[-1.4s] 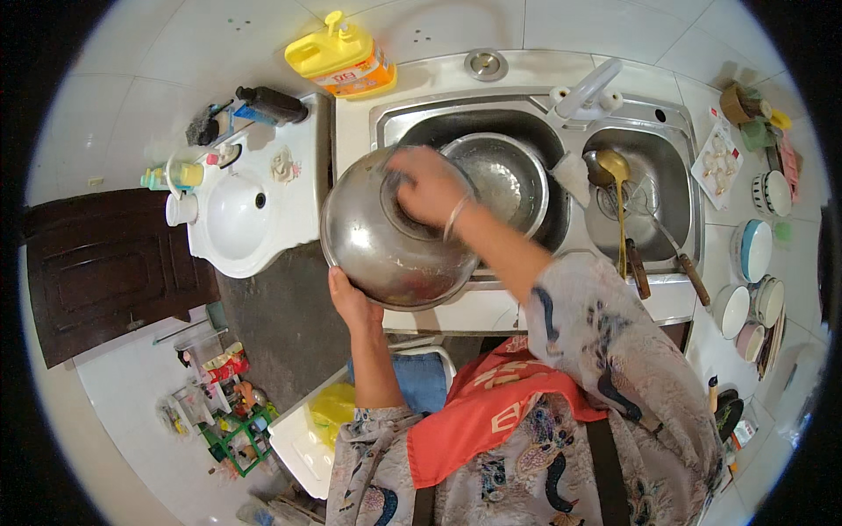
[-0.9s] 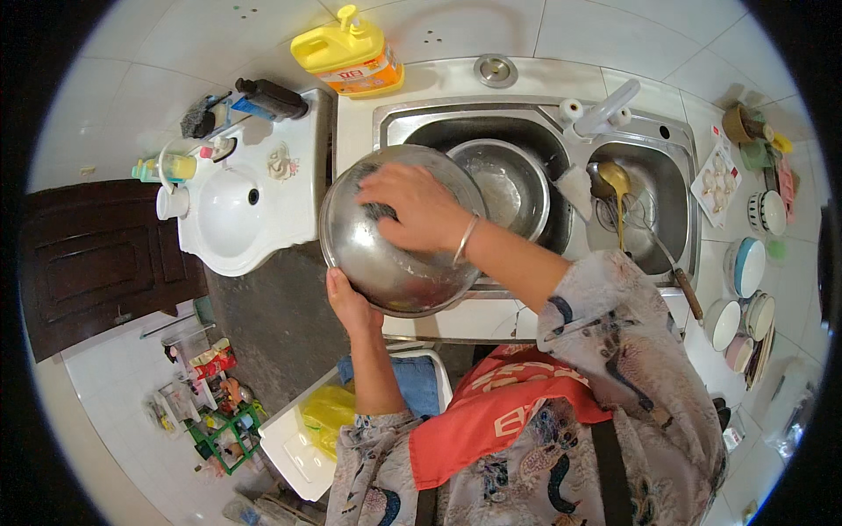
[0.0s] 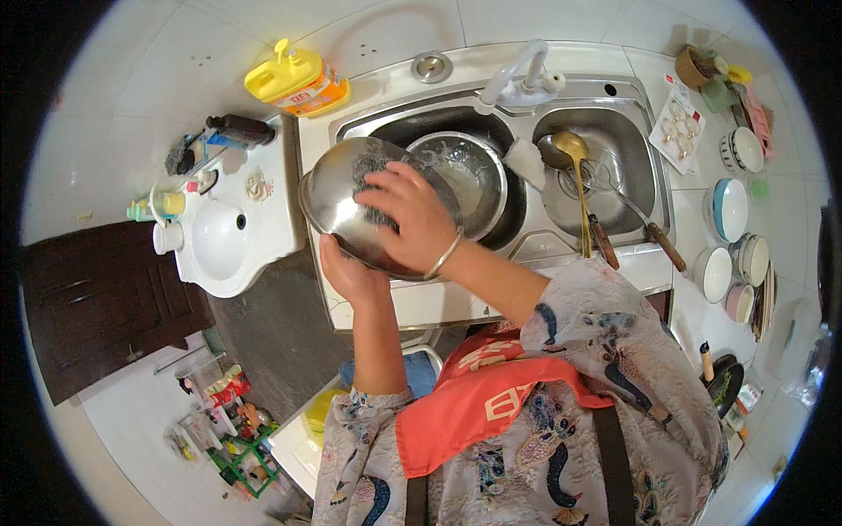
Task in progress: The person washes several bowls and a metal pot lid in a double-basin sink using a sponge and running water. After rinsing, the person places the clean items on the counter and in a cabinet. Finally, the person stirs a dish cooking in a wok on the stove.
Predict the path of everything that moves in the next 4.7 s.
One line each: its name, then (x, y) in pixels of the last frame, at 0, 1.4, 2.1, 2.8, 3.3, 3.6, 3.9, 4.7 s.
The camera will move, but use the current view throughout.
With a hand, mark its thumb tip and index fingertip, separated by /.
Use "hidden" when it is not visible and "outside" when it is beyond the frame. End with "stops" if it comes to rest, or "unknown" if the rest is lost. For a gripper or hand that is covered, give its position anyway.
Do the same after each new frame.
large stainless steel bowl: (378, 208) (370, 228) (371, 227) (397, 203) (378, 204) (388, 198) (392, 207) (365, 210)
gray scouring pad: (374, 181) (414, 196) (465, 178) (471, 200) (470, 166) (397, 196) (403, 117) (374, 190)
left hand: (327, 237)/(335, 216) (310, 277)/(321, 253) (316, 276)/(325, 259) (326, 238)/(341, 213) (291, 246)/(306, 232) (335, 221)/(351, 228) (326, 250)/(341, 251) (302, 221)/(322, 211)
right hand: (389, 222)/(367, 194) (419, 205)/(410, 181) (463, 189)/(464, 175) (461, 230)/(469, 202) (470, 156)/(463, 140) (403, 201)/(386, 178) (402, 122)/(402, 122) (395, 208)/(372, 181)

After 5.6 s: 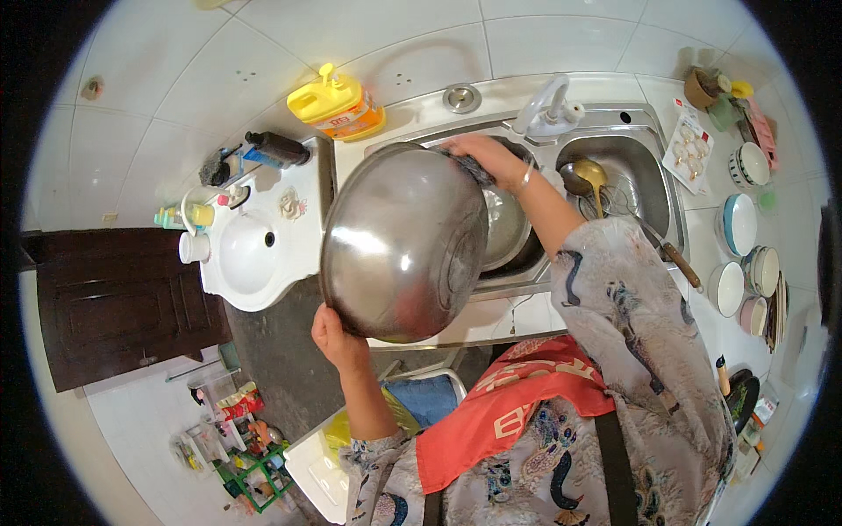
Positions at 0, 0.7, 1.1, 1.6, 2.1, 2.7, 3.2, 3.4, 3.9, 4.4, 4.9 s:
large stainless steel bowl: (404, 243) (381, 229) (382, 240) (421, 232) (413, 220) (415, 239) (425, 235) (424, 236) (365, 250) (382, 239) (409, 239)
gray scouring pad: (471, 166) (432, 260) (490, 214) (418, 225) (496, 233) (407, 193) (438, 152) (369, 227) (477, 195) (449, 196) (390, 217)
left hand: (326, 306)/(341, 291) (321, 268)/(333, 246) (324, 279)/(336, 259) (386, 228)/(397, 218) (348, 246)/(362, 224) (353, 266)/(364, 254) (350, 265)/(364, 254) (360, 276)/(373, 284) (301, 318)/(311, 294) (316, 295)/(328, 277) (340, 284)/(352, 286)
right hand: (455, 152)/(442, 150) (450, 288)/(433, 277) (490, 233)/(487, 215) (437, 224)/(410, 206) (498, 238)/(494, 209) (427, 204)/(408, 179) (438, 174)/(426, 154) (401, 237)/(379, 225) (474, 197)/(477, 190) (449, 214)/(445, 185) (412, 221)/(394, 206)

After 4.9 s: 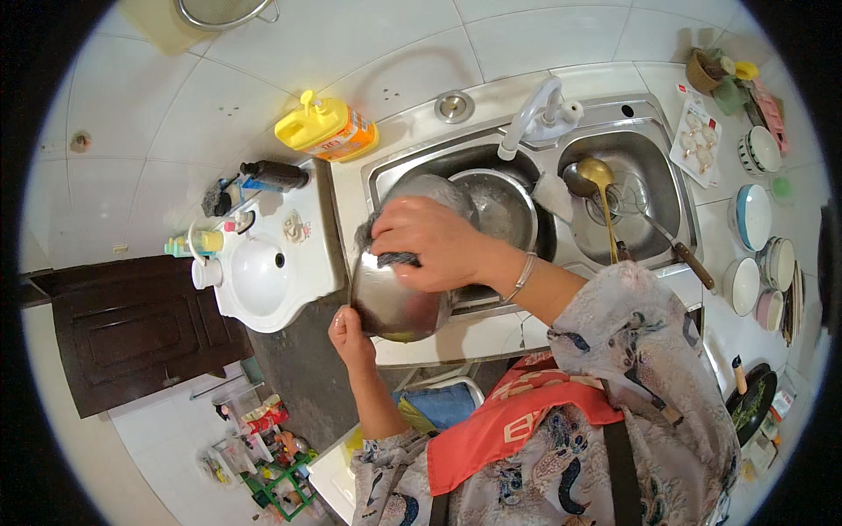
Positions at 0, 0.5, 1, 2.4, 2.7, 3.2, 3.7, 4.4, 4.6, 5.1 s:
large stainless steel bowl: (410, 259) (371, 256) (372, 269) (376, 240) (391, 252) (391, 253) (421, 238) (392, 259) (412, 248) (395, 234)
gray scouring pad: (384, 247) (470, 223) (477, 224) (438, 269) (461, 191) (486, 201) (374, 264) (478, 205) (455, 173) (471, 242)
left hand: (345, 310)/(357, 310) (320, 327)/(329, 304) (323, 335)/(331, 311) (341, 308)/(345, 287) (335, 321)/(343, 295) (314, 325)/(325, 296) (355, 285)/(370, 292) (332, 302)/(347, 298) (355, 267)/(372, 282) (336, 267)/(346, 241)
right hand: (407, 250)/(387, 236) (464, 207)/(464, 203) (480, 227)/(470, 208) (446, 289)/(444, 250) (466, 201)/(463, 179) (485, 183)/(471, 177) (392, 279)/(380, 259) (477, 189)/(469, 189) (455, 166)/(439, 159) (477, 251)/(471, 221)

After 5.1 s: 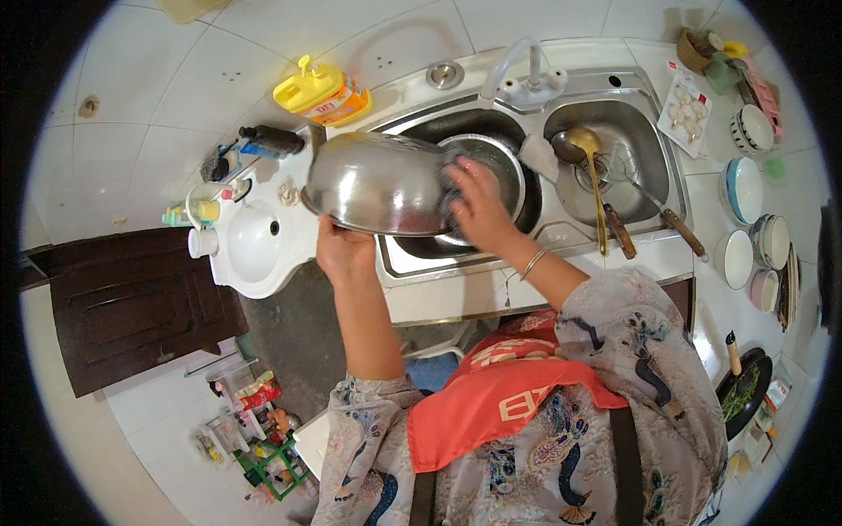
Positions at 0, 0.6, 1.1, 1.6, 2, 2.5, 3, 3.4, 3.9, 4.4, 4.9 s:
large stainless steel bowl: (382, 184) (388, 205) (371, 214) (384, 210) (383, 208) (366, 205) (352, 209) (361, 186) (407, 198) (402, 191) (398, 204)
gray scouring pad: (453, 191) (396, 154) (476, 193) (445, 181) (423, 190) (453, 175) (463, 192) (449, 197) (476, 131) (397, 203) (462, 167)
left hand: (324, 214)/(336, 190) (323, 246)/(337, 222) (323, 270)/(332, 247) (335, 263)/(346, 238) (335, 262)/(345, 235) (318, 260)/(327, 237) (307, 268)/(312, 244) (304, 254)/(316, 222) (315, 224)/(334, 232) (337, 215)/(357, 200) (329, 229)/(348, 214)
right hand: (459, 201)/(453, 170) (396, 157)/(395, 139) (468, 195)/(473, 185) (440, 185)/(442, 167) (419, 210)/(418, 186) (453, 184)/(458, 162) (456, 203)/(459, 187) (453, 186)/(448, 182) (478, 114)/(468, 116) (402, 210)/(392, 174) (463, 157)/(466, 146)

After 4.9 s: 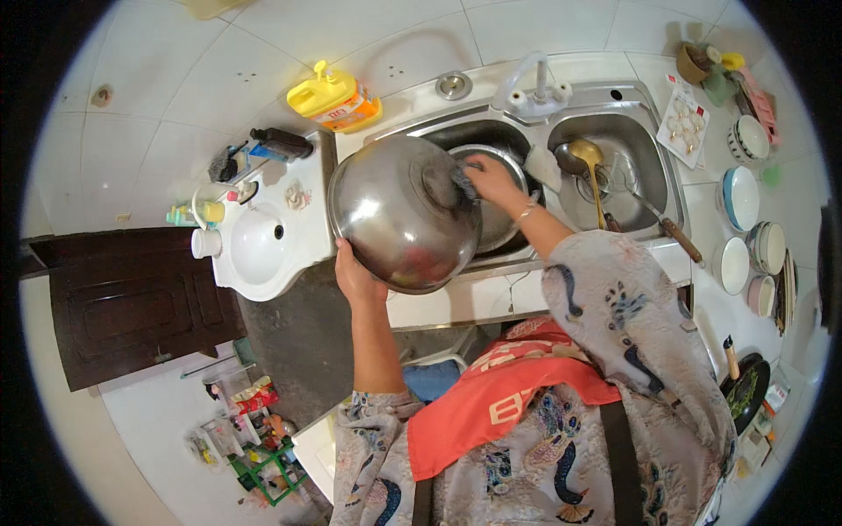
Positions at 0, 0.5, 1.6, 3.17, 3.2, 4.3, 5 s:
large stainless steel bowl: (405, 214) (410, 204) (505, 175) (448, 197) (445, 195) (441, 210) (447, 278)
gray scouring pad: (466, 179) (531, 171) hidden hidden hidden hidden hidden
left hand: (339, 237)/(357, 223) (357, 213)/(378, 202) (499, 173)/(504, 181) (359, 240)/(364, 237) (358, 240)/(364, 237) (366, 259)/(389, 252) (456, 342)/(408, 346)
right hand: (467, 170)/(469, 159) (525, 176)/(531, 165) (557, 98)/(559, 90) (533, 210)/(524, 165) (531, 206)/(523, 163) (527, 160)/(519, 138) (463, 185)/(441, 176)

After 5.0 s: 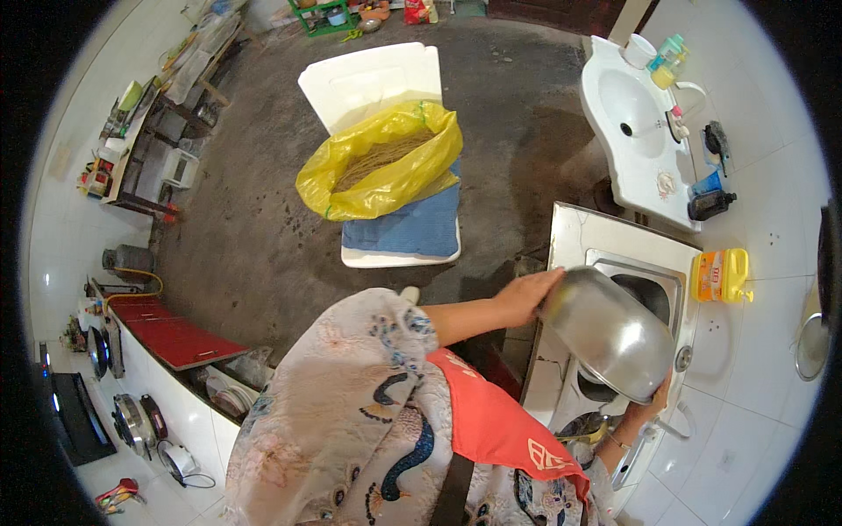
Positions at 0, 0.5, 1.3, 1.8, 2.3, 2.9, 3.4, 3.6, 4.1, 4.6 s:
large stainless steel bowl: (608, 334) (313, 282) (154, 295) (132, 256) (142, 260) (123, 186) (127, 152) (118, 144) stops
left hand: (538, 307)/(562, 268) (289, 305)/(281, 286) (168, 337)/(159, 337) (138, 290)/(131, 291) (154, 273)/(159, 274) (134, 201)/(139, 200) (127, 169)/(133, 171) (116, 159)/(122, 162) (117, 153)/(123, 156) (112, 176)/(118, 176)
right hand: (660, 376)/(669, 361) (397, 273)/(389, 243) (174, 235)/(167, 216) (145, 192)/(141, 179) (151, 152)/(152, 141) (139, 155)/(144, 153) (146, 140)/(150, 144) (137, 132)/(142, 136) (134, 129)/(138, 134) (131, 132)/(134, 133)

